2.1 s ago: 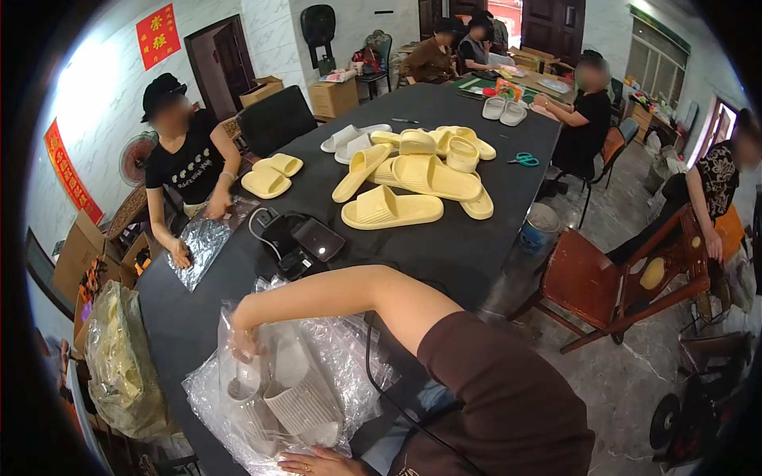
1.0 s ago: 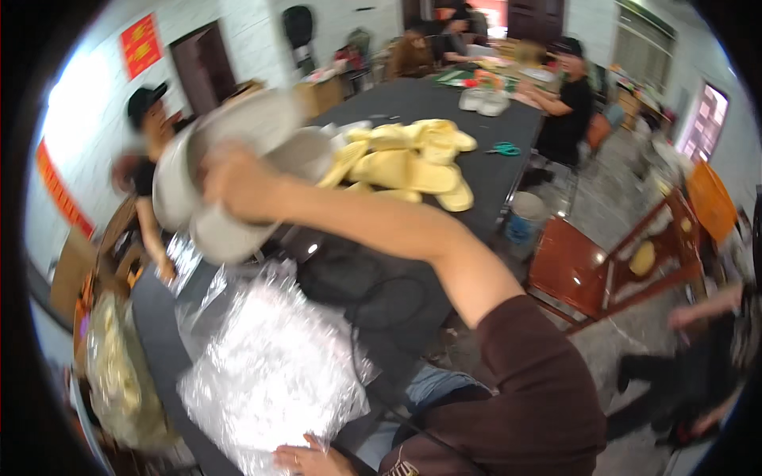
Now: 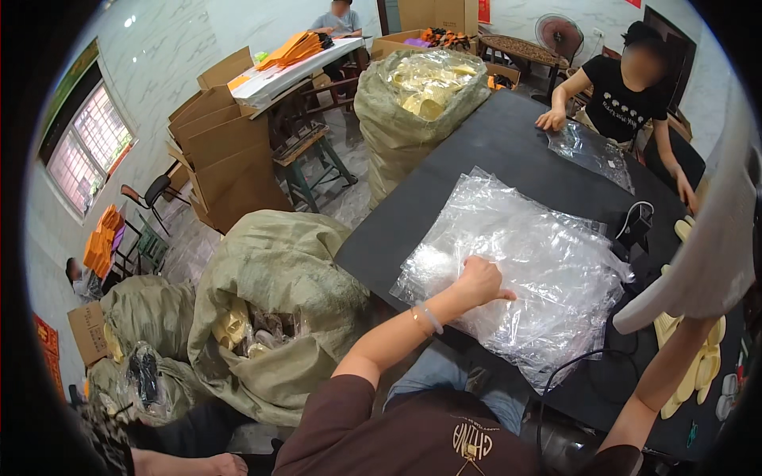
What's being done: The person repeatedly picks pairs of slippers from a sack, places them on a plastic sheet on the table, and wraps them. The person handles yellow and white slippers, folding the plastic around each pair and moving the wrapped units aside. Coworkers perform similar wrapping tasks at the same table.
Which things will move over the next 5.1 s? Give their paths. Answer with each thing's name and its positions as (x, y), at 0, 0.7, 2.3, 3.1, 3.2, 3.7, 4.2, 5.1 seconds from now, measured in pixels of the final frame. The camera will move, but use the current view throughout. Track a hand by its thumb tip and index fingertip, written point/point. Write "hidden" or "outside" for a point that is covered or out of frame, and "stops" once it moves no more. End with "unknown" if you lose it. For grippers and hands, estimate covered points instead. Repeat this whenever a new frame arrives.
pair of light grey slippers: (708, 244) (546, 253) (737, 305) (711, 258) stops
clear plastic bag: (530, 268) (537, 261) hidden (538, 279) (536, 265) (521, 283) stops
stack of clear plastic bags: (512, 271) (512, 271) (512, 271) (512, 271) (512, 271) (510, 282) (517, 283) (533, 278)
left hand: (511, 301)/(483, 286) (493, 316)/(485, 283) unknown
right hand: (673, 241)/(674, 228) (558, 231)/(548, 230) (740, 292)/(747, 289) (589, 242)/(594, 233) (595, 237)/(597, 231) (582, 315)/(588, 313) (595, 310)/(606, 303) (594, 303)/(605, 286)

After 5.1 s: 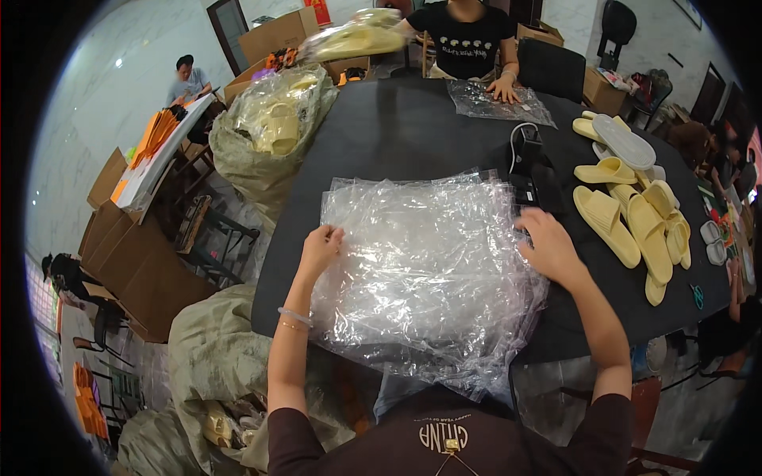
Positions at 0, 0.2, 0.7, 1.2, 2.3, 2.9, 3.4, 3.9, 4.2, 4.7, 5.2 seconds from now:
clear plastic bag: (429, 268) (424, 277) (427, 276) (420, 275) (429, 267) (437, 254) (433, 252) (428, 251) (424, 256) (429, 259) (427, 262)
left hand: (341, 233)/(340, 238) (354, 213)/(355, 217) (369, 206)/(367, 202) (363, 191)/(369, 198) (364, 198)/(362, 205) (360, 197)/(356, 205) (353, 194)/(352, 204) (352, 196)/(351, 203) (354, 195)/(353, 199) (347, 203)/(351, 210) (350, 224)/(351, 233)
right hand: (512, 249)/(516, 227) (437, 215)/(449, 192) (430, 233)/(433, 232) (386, 202)/(393, 193) (486, 242)/(486, 231) (471, 368)/(456, 359) (370, 277)/(369, 242) (474, 299)/(495, 264) (491, 276)/(504, 234) (442, 199)/(445, 185) (510, 189)/(514, 171)

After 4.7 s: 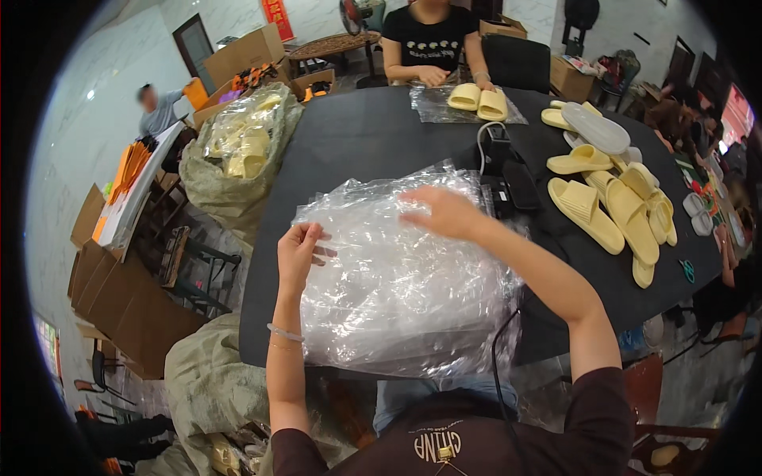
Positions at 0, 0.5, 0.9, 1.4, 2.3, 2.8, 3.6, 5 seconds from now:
clear plastic bag: (405, 274) (406, 274) (408, 273) (409, 275) (401, 275) (394, 264) (385, 282) (384, 265)
left hand: (316, 226)/(322, 233) (324, 245)/(326, 254) (323, 245)/(325, 255) (324, 245)/(325, 253) (321, 223)/(315, 211) (307, 184)/(311, 191) (286, 208)/(295, 219) (305, 298)/(303, 300)
right hand: (411, 212)/(413, 197) (482, 191)/(485, 172) unknown

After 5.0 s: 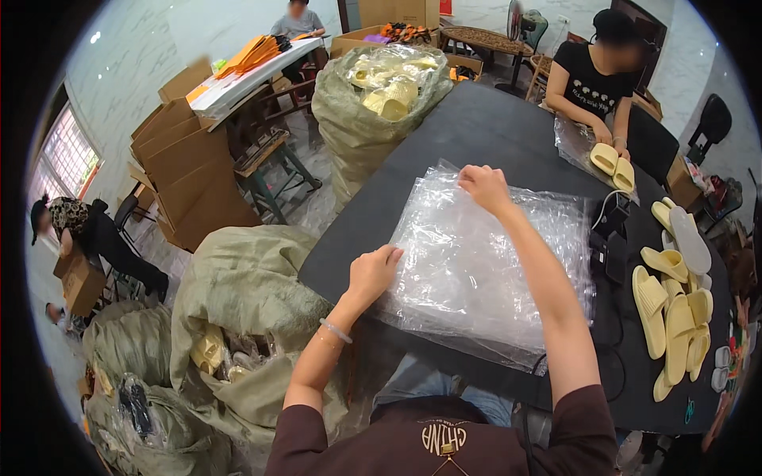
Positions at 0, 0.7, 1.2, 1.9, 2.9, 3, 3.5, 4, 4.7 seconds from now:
left hand: (399, 253)/(393, 254) (420, 277)/(410, 242) (418, 270)/(415, 244) (526, 394)/(522, 414) (464, 413)/(487, 401) (466, 414)/(489, 405) (467, 390)/(481, 374) (453, 317)/(445, 280) (407, 251)/(382, 224)
right hand: (460, 183)/(464, 179) (521, 287)/(531, 258) (553, 325)/(562, 299) (577, 427)/(587, 411) (527, 424)/(515, 408) (536, 391)/(529, 383) (499, 300)/(506, 282) (513, 295)/(521, 276) (546, 283)/(575, 274)

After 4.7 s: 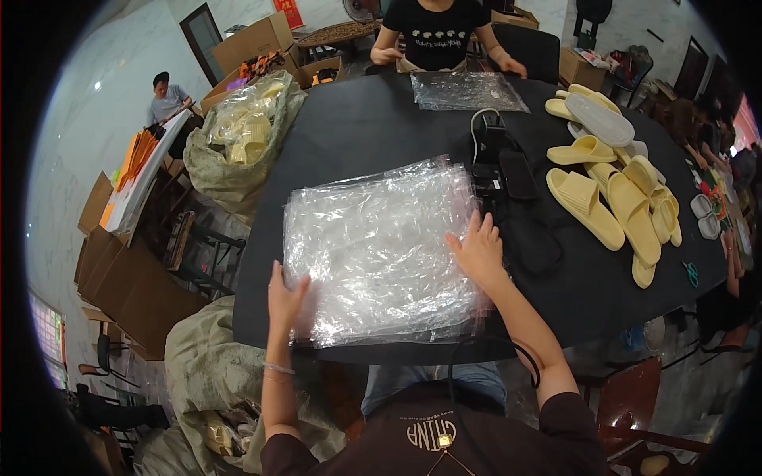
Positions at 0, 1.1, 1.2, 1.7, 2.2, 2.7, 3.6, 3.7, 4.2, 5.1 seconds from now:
stack of clear plastic bags: (383, 256) (371, 281) (371, 282) (374, 285) (344, 163) (358, 213) (368, 245) stops
left hand: (303, 275)/(276, 261) (280, 298)/(286, 289) (274, 290)/(283, 283) (289, 294)/(285, 278) (233, 247)/(223, 219) (255, 271)/(245, 252) (292, 251)/(292, 250) (296, 253)/(291, 252) (330, 248)/(323, 215) (359, 400)/(359, 401)
right hand: (446, 238)/(476, 214) (445, 249)/(482, 231) (445, 249)/(482, 230) (443, 256)/(459, 242) (473, 197)/(478, 152) (459, 259)/(465, 198) (459, 214)/(467, 188) (422, 213)/(418, 194) (388, 288)/(382, 249) (387, 275)/(382, 242)

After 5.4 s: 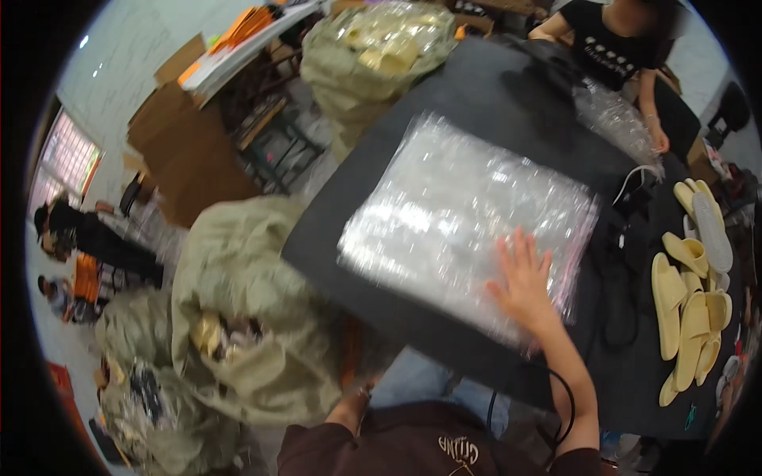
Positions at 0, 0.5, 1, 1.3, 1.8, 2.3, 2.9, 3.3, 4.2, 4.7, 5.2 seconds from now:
pair of yellow slippers: (208, 333) (208, 333) (208, 333) (208, 333) (208, 329) (182, 339) (400, 155) (485, 236) (474, 230) (615, 285) (404, 232)
clear plastic bag: hidden hidden (203, 331) (203, 331) (206, 330) (176, 340) (455, 146) (498, 239) (485, 236) (483, 237) (508, 236)
left hand: (381, 359)/(372, 357) (374, 340)/(370, 336) (259, 351)/(268, 348) (230, 334)/(216, 334) (227, 333)/(205, 318) (135, 339)/(133, 333) (280, 266)/(255, 275) (367, 267)/(379, 269) (414, 236)/(409, 195) (423, 246)/(416, 202) (422, 245)/(423, 210)
right hand: (486, 284)/(502, 243) (484, 285)/(501, 243) (543, 254)/(542, 239) (532, 250)/(535, 226) (527, 251)/(528, 225) (520, 257)/(524, 229) (505, 265)/(520, 234) (517, 276)/(525, 247) (480, 247)/(482, 216) (614, 281)/(618, 268) (438, 204)/(447, 194)

